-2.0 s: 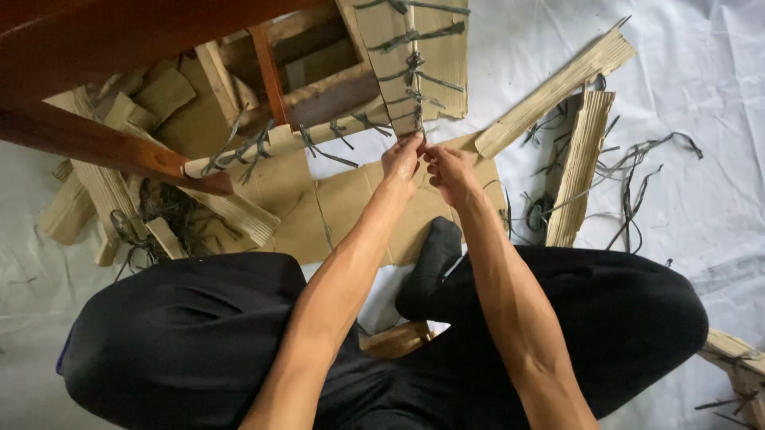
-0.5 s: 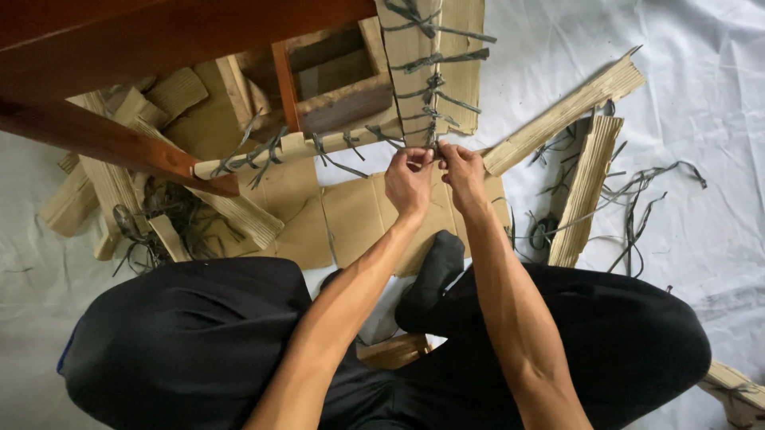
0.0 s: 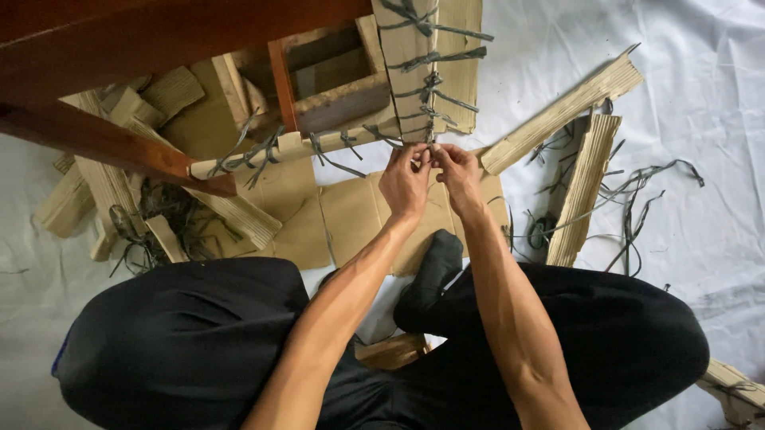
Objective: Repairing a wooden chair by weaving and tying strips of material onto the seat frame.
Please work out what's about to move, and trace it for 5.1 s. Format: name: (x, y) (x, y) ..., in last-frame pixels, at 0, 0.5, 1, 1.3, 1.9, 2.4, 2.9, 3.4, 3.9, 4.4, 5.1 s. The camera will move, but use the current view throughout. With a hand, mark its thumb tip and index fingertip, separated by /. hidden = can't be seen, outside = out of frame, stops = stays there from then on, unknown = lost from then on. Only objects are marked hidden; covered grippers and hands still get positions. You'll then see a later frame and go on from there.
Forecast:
right hand: (436, 145)/(430, 149) (442, 140)/(431, 150) (442, 141)/(439, 144) (446, 136)/(444, 145) (454, 140)/(455, 133) (441, 134)/(443, 135) (441, 151)/(434, 155) (438, 148)/(435, 152) (440, 144)/(431, 149) stops

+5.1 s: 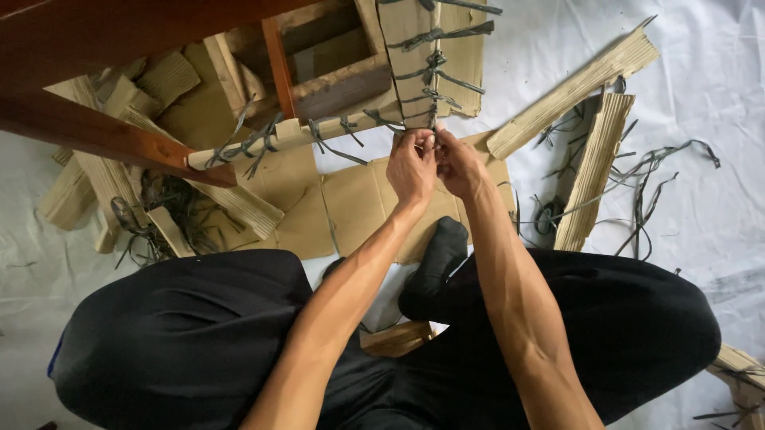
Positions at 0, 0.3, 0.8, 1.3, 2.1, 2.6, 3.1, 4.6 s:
right hand: (441, 125)/(436, 139) (441, 124)/(439, 134) (442, 127)/(445, 134) (438, 134)/(434, 132) (438, 130)/(432, 133) (440, 134)/(436, 131) (440, 127)/(444, 126) (439, 140)/(435, 142)

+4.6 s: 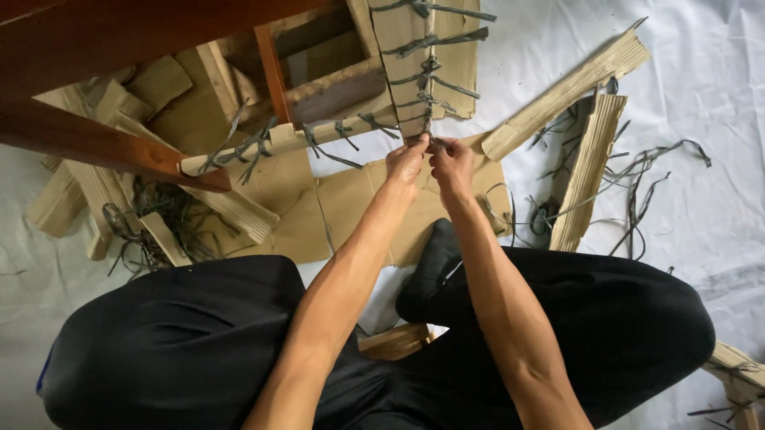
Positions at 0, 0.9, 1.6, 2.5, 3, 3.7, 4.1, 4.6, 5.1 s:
folded cardboard strip: (220, 201) (220, 201) (220, 201) (220, 201) (220, 201) (220, 201) (220, 201) (188, 191) (50, 274)
low wooden stool: (394, 342) (394, 342) (394, 342) (394, 342) (391, 353) (385, 371) (386, 368) (340, 382) (316, 418)
left hand: (426, 136)/(427, 141) (426, 139)/(419, 138) (421, 136)/(418, 134) (406, 241)/(403, 237) (391, 264)/(384, 251) (364, 291)/(341, 277) (288, 298)/(270, 278) (292, 257)/(282, 231) (322, 319)/(320, 281)
right hand: (433, 141)/(429, 143) (438, 132)/(434, 140) (442, 122)/(437, 134) (429, 178)/(427, 178) (365, 264)/(366, 249) (314, 279)/(310, 274) (309, 258)/(308, 255) (276, 230)/(285, 210) (146, 248)/(140, 238)

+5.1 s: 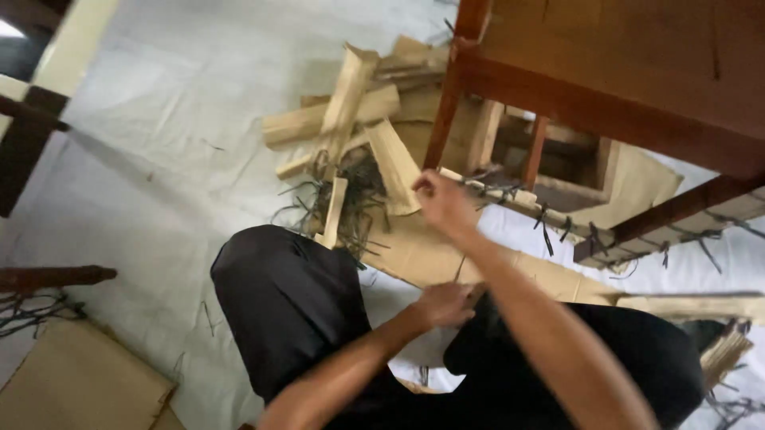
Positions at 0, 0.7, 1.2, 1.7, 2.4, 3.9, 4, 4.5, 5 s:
folded cardboard strip: (394, 165) (439, 154) (436, 153) (453, 139) (438, 141) (454, 119) (453, 119) stops
left hand: (471, 314)/(483, 288) (451, 156)/(446, 124) (430, 133)/(422, 105) (455, 119)/(446, 94) (446, 127)/(431, 95) (454, 92)/(435, 68) (454, 92)/(438, 60) (456, 98)/(445, 68) (460, 99)/(444, 68)
right hand: (419, 188)/(415, 179) (469, 147)/(463, 141) (456, 129)/(466, 128) (467, 118)/(475, 114) (458, 119)/(471, 103) (474, 100)/(478, 101) (478, 95)/(488, 97) stops

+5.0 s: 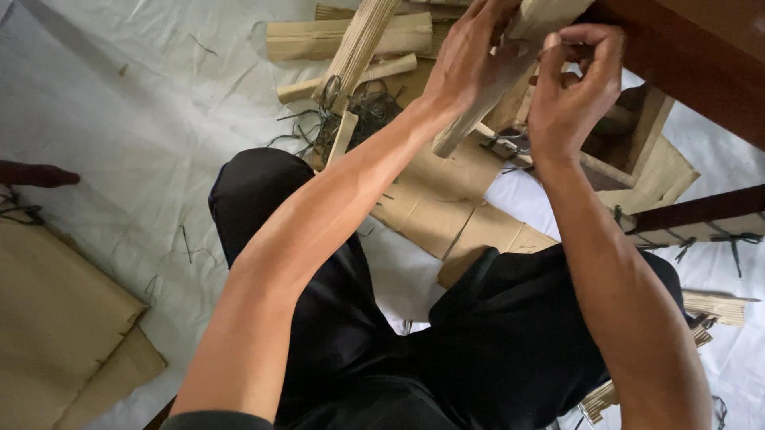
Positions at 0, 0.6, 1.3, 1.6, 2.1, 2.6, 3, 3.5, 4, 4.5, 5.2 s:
folded cardboard strip: (508, 69) (483, 79) (484, 79) (483, 82) (500, 72) (502, 74) (503, 75) (499, 72) (508, 68) stops
dark green tying string: hidden hidden hidden (374, 119) (496, 51) (519, 13) (516, 24) (517, 54) (534, 64) (585, 79) (544, 57)
left hand: (525, 44)/outside (442, 63)/(445, 50) (350, 147)/(341, 133) (374, 119)/(371, 117) (485, 63)/(486, 63) (514, 21)/(525, 29) (509, 18)/(522, 29) (499, 8)/(507, 20) (531, 32)/outside (534, 31)/(529, 2) (544, 35)/outside
right hand: (554, 37)/(568, 40) (510, 84)/(515, 46) (508, 96)/(518, 53) (503, 86)/(517, 45) (515, 91)/(519, 50) (517, 78)/(527, 35) (515, 79)/(557, 44) (528, 78)/(521, 77) (558, 79)/(549, 96) (593, 83)/(587, 80) (555, 61)/(551, 29)

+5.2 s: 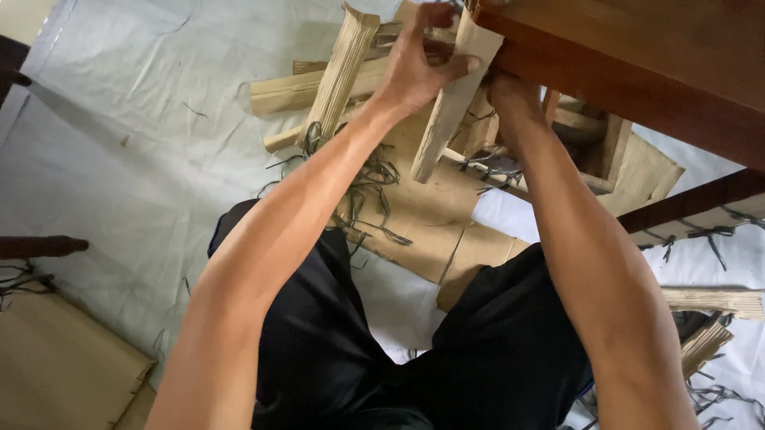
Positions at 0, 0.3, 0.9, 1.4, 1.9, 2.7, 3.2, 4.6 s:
dark green tying string: (489, 79) (485, 80) (448, 38) (486, 71) (473, 62) (466, 55) (461, 50) (453, 53)
left hand: (477, 62)/(452, 4) (473, 69)/outside (472, 75)/(431, 35) (473, 59)/(454, 33) (468, 54)/(458, 44) (462, 76)/(467, 51) (449, 76)/(455, 51) (444, 56)/(447, 41)
right hand: (500, 81)/(490, 55) (486, 83)/(479, 74) (492, 65)/(493, 56) (472, 75)/(478, 78) (486, 86)/(487, 80) (441, 62)/(453, 65) (484, 61)/(471, 42) (458, 61)/(460, 53)

